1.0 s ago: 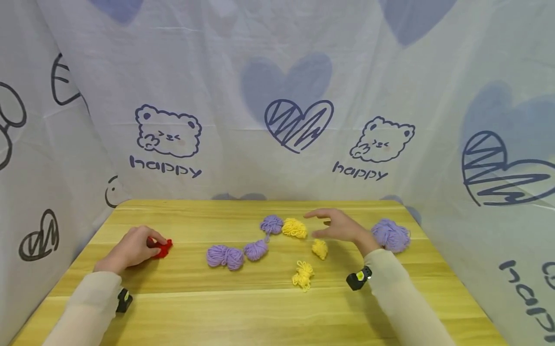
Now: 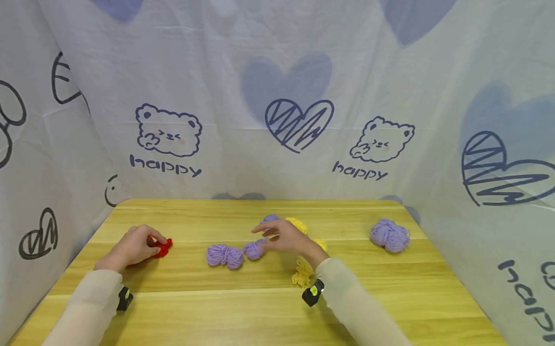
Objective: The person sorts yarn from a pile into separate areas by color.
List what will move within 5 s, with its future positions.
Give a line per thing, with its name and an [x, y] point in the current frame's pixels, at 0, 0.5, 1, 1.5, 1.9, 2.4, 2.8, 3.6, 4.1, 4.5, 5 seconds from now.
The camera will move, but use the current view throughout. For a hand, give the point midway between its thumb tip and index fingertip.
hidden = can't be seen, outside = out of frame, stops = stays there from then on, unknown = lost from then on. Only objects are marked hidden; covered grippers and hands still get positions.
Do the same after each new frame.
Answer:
two-lobed purple yarn skein: [225, 256] [225, 256] [225, 256] [220, 258] [219, 260] [220, 262] [226, 256] [248, 241] [268, 235] [283, 230] [302, 229]
right hand: [256, 236] [235, 246] [227, 254] [221, 261] [222, 262] [224, 261] [231, 256] [253, 242] [271, 236] [284, 232] [301, 230]

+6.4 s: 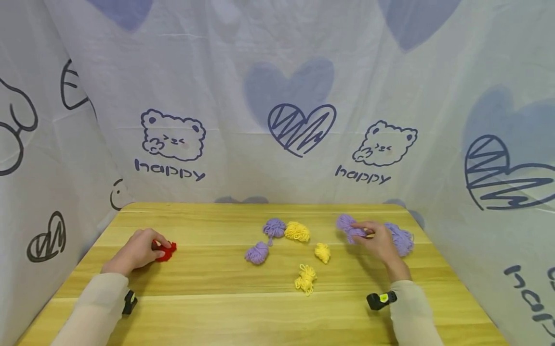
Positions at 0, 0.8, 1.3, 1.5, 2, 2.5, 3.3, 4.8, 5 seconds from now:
two-lobed purple yarn skein: [350, 228] [369, 236] [371, 238] stops
right hand: [347, 229] [362, 237] [365, 239] [367, 239] [368, 238] [359, 227] [302, 229] [257, 250] [255, 253]

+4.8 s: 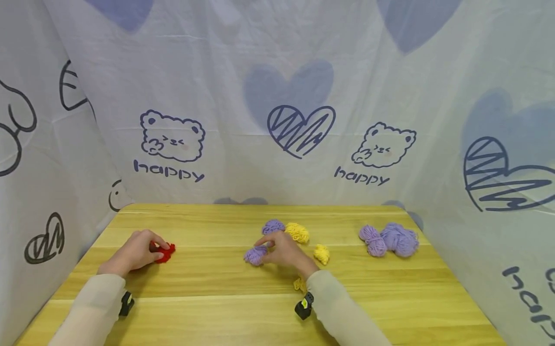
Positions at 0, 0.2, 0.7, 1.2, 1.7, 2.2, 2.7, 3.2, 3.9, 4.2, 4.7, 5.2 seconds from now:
small oval purple yarn ball: [256, 255] [256, 256] [257, 257] [258, 257] [262, 254] [268, 249] [278, 244] [286, 239] [303, 235] [312, 234] [326, 234] [336, 235]
right hand: [256, 251] [254, 254] [255, 257] [257, 257] [261, 254] [267, 248] [276, 244] [285, 240] [301, 235] [309, 234] [323, 234] [332, 234]

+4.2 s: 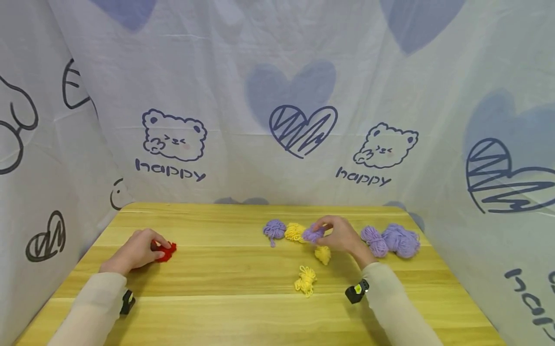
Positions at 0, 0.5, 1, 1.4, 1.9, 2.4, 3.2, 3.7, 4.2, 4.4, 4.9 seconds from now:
small oval purple yarn ball: [313, 235] [327, 235] [337, 236] [343, 238] [349, 243] [351, 244] stops
right hand: [310, 235] [324, 235] [333, 235] [338, 236] [345, 240] [346, 241] [348, 241] [348, 238] [344, 233] [340, 231] [330, 230]

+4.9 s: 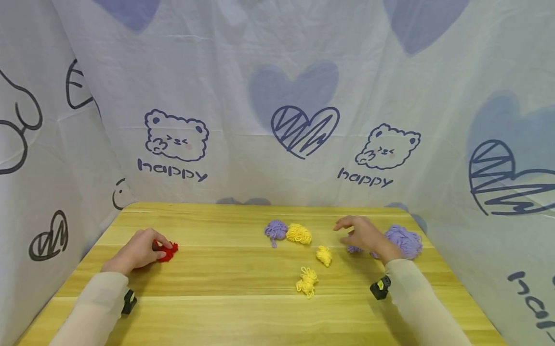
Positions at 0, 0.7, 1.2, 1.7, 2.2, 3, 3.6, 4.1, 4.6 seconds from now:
purple yarn bundle with loose tail: [276, 230] [276, 230] [276, 230] [276, 230] [276, 230] [272, 234] [269, 238] stops
right hand: [332, 231] [320, 231] [309, 229] [298, 227] [284, 227] [269, 233] [267, 238] stops

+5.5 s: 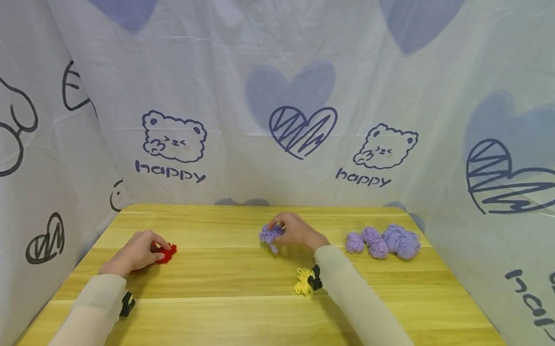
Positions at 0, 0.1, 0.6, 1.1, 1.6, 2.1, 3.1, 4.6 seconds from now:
purple yarn bundle with loose tail: [271, 234] [272, 233] [278, 229] [286, 228] [295, 227] [307, 227] [329, 232] [335, 238]
right hand: [270, 232] [271, 232] [277, 229] [284, 228] [293, 227] [304, 227] [324, 230] [330, 237]

